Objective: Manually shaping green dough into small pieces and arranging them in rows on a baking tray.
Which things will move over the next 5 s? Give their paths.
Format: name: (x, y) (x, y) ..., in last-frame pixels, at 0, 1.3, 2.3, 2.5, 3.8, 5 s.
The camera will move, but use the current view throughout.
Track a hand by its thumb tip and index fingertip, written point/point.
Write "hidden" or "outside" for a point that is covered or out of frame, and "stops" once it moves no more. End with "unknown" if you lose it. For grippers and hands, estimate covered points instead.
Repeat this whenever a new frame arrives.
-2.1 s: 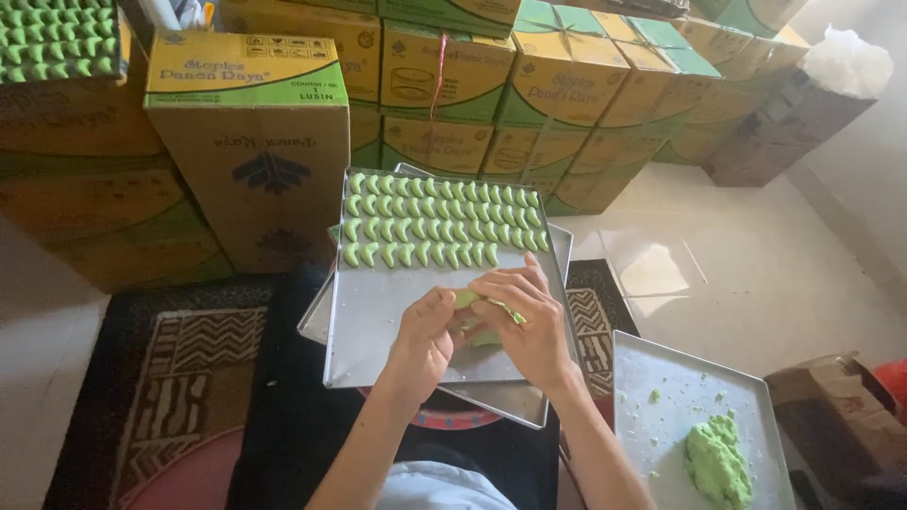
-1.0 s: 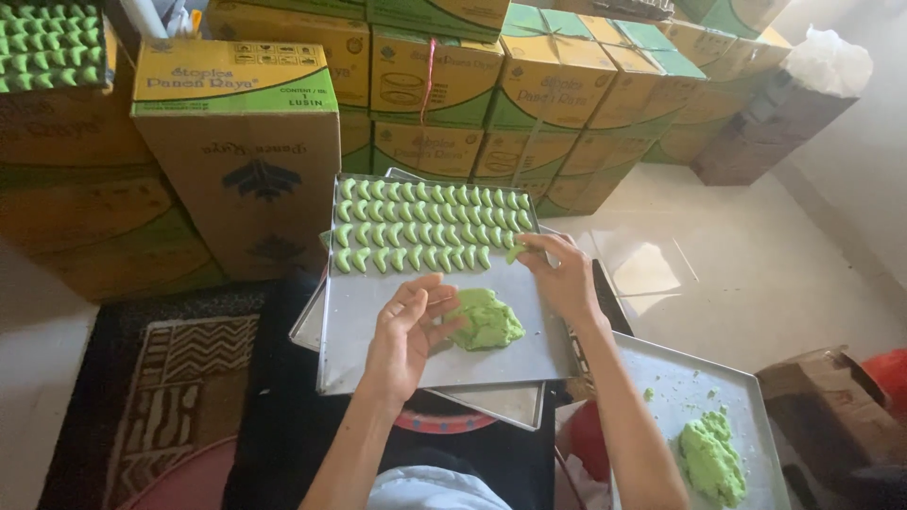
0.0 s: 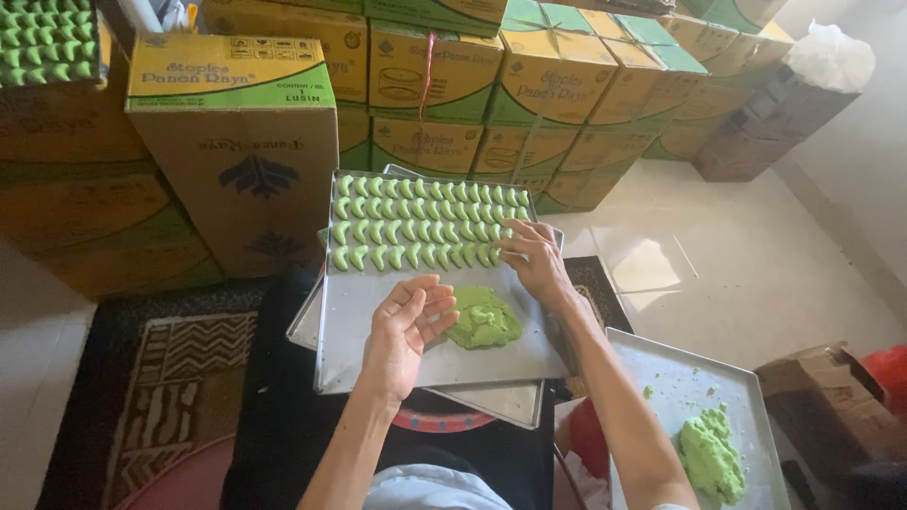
small green dough crescent: hidden (505, 310) (511, 301) (517, 298) (444, 302) hidden
left hand: (422, 287)/(436, 278) (425, 296)/(432, 287) (426, 297)/(432, 287) (426, 298)/(433, 287) (443, 287)/(469, 301) (388, 284)/(435, 259)
right hand: (500, 255)/(493, 243) (510, 306)/(501, 299) (514, 303)/(507, 292) (519, 295)/(514, 283) (451, 306)/(450, 298) (409, 336)/(403, 313)

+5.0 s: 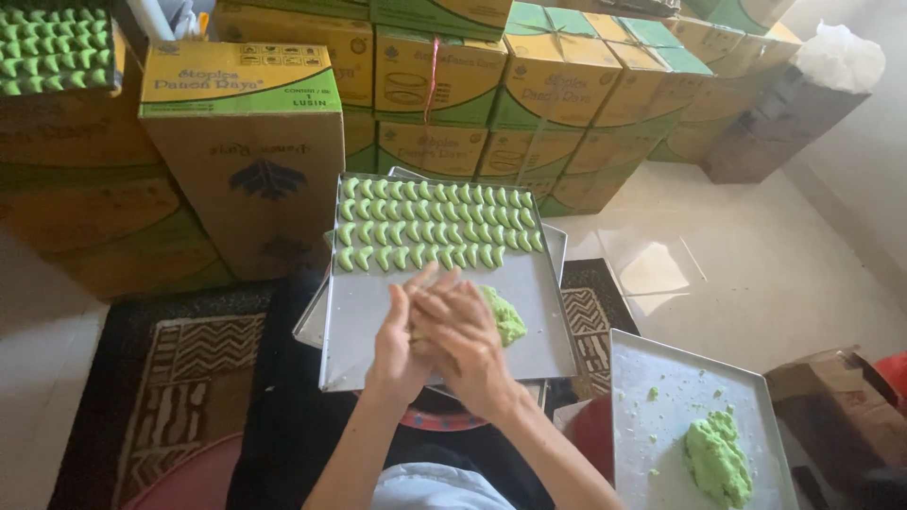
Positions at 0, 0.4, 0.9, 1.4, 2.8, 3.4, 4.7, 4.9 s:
small green dough crescent: hidden hidden (397, 350) hidden hidden (404, 356) (447, 313) (456, 311)
left hand: (392, 285)/(438, 261) (363, 286)/(424, 259) (342, 286)/(397, 253) (365, 293)/(421, 263) (347, 289)/(398, 255) (341, 288)/(395, 257) (420, 287)/(447, 281) (449, 294)/(457, 307)
right hand: (412, 336)/(406, 313) (421, 388)/(395, 325) (426, 409)/(399, 356) (423, 396)/(392, 335) (426, 411)/(401, 345) (430, 407)/(399, 343) (456, 314)/(456, 305) (467, 304)/(464, 297)

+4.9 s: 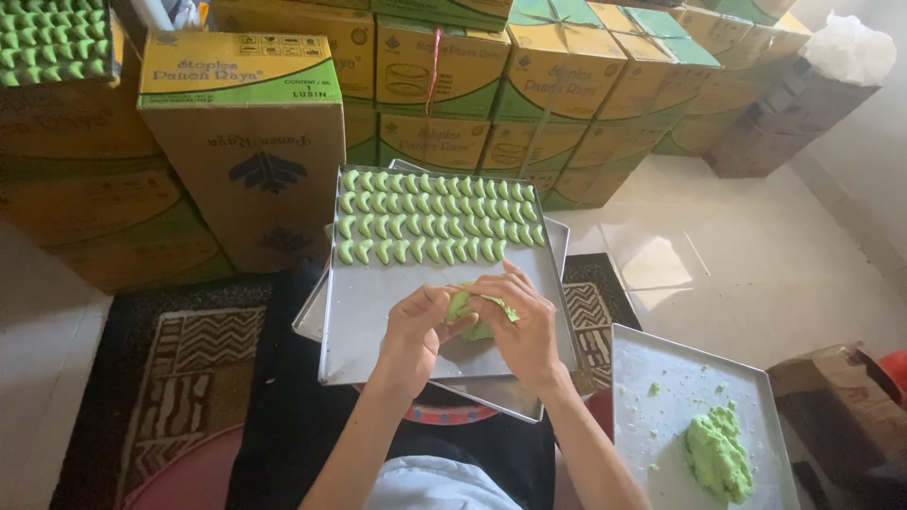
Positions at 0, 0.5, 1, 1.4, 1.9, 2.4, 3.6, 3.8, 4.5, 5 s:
small green dough crescent: (456, 305) (459, 297) (532, 248) (516, 254) stops
left hand: (449, 288)/(457, 301) (450, 286)/(464, 296) (420, 284)/(433, 274) (422, 285)/(432, 276) (420, 287)/(429, 277) (418, 287)/(426, 276) (418, 288)/(425, 280) stops
right hand: (468, 297)/(465, 291) (467, 295)/(466, 284) (545, 246)/(542, 234) (522, 252)/(516, 246) (518, 246)/(509, 244) (500, 259)/(506, 258) (488, 328)/(486, 308) (495, 321)/(489, 311) (496, 314)/(493, 303) (507, 301)/(504, 296)

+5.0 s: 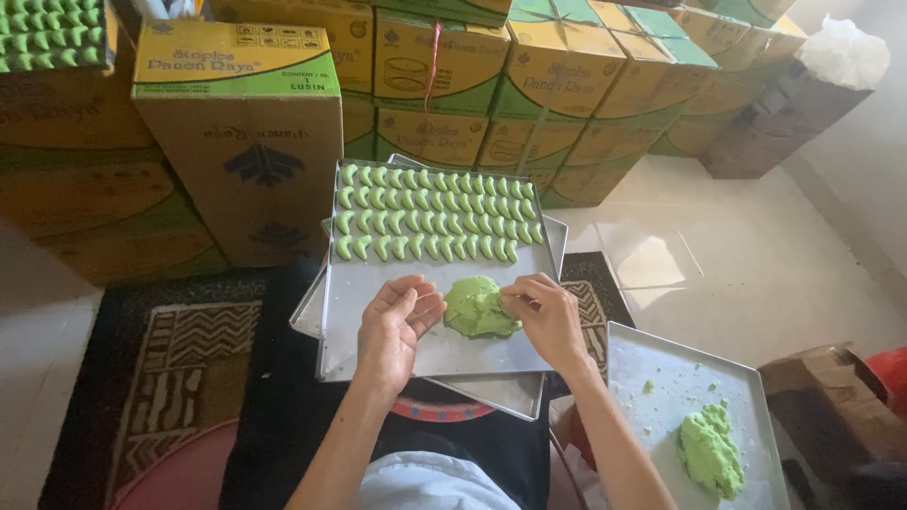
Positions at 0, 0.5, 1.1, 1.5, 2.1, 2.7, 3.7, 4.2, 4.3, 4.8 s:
small green dough crescent: (505, 302) (507, 302) (520, 292) (503, 283) (499, 289) (480, 287) (485, 292) (486, 288) (476, 291) (468, 287)
left hand: (415, 289)/(420, 280) (417, 289)/(422, 280) (456, 276)/(466, 265) (519, 284)/(514, 273) (495, 282)/(505, 277) (486, 291)/(490, 293) (479, 286)/(485, 292) (485, 294)/(489, 292) (472, 286)/(477, 279) (465, 281)/(470, 280)
right hand: (505, 298)/(502, 293) (508, 302)/(502, 293) (526, 292)/(522, 278) (509, 287)/(514, 279) (507, 298)/(509, 281) (484, 296)/(485, 290) (485, 299)/(480, 272) (494, 289)/(493, 290) (507, 283)/(502, 277) (491, 294)/(489, 298)

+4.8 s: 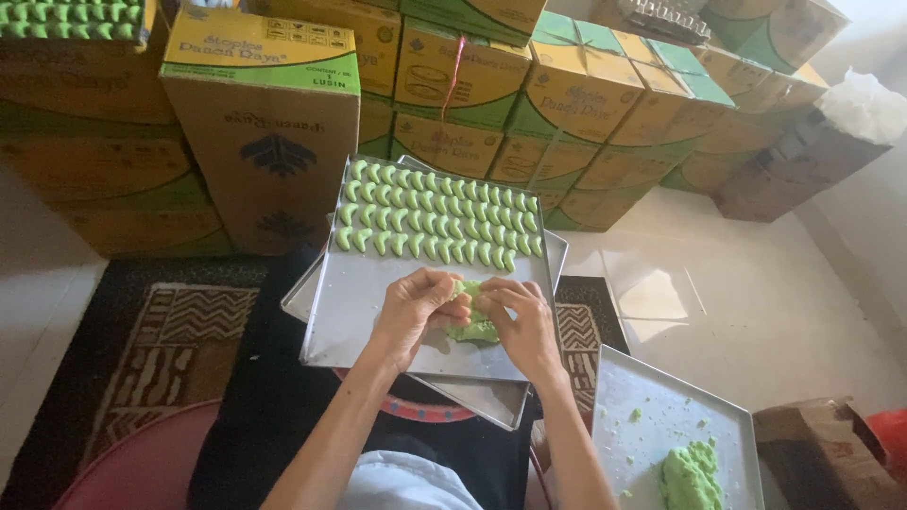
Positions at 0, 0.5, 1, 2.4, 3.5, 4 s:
small green dough crescent: (459, 289) (473, 298) hidden hidden hidden (407, 340)
left hand: (457, 282)/(462, 283) (476, 289)/(489, 300) (400, 252)/(454, 246) (381, 264)/(444, 244) (370, 259)/(433, 238) (350, 253)/(410, 229)
right hand: (482, 300)/(479, 303) (469, 304)/(470, 287) (417, 323)/(412, 305) (422, 378)/(403, 306) (424, 376)/(398, 310) (443, 384)/(407, 333)

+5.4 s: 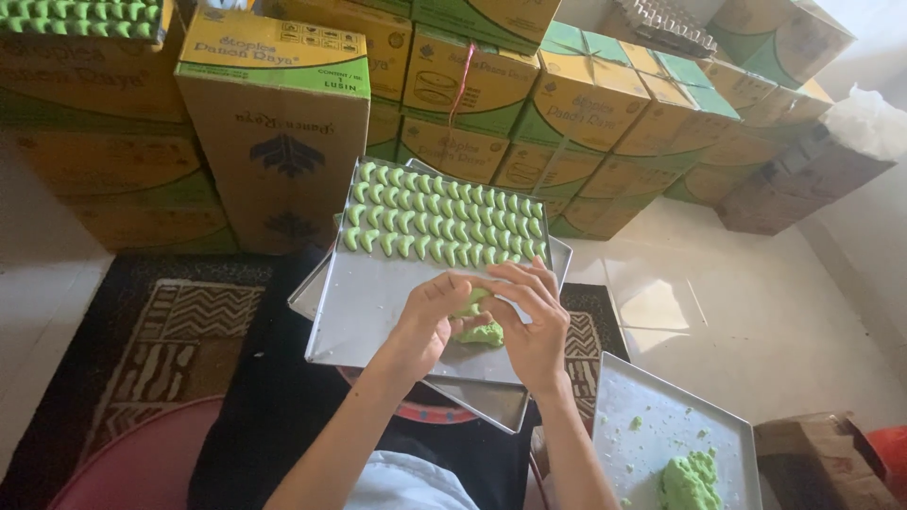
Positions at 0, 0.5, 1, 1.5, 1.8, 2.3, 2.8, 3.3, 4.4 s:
small green dough crescent: (478, 296) (522, 270) (526, 268) stops
left hand: (471, 282)/(480, 288) (445, 260)/(471, 257) (417, 256)/(436, 251) (405, 257)/(421, 250) (404, 274)/(417, 269) (407, 290)/(418, 286) (407, 293)/(418, 289) (404, 294)/(415, 289) (466, 278)/(473, 266)
right hand: (480, 297)/(482, 286) (530, 269)/(532, 262) (532, 272)/(528, 260) (530, 266)/(527, 257) (487, 300)/(479, 285) (480, 310)/(475, 297) (488, 299)/(482, 296) (493, 310)/(482, 295) (468, 285)/(475, 274)

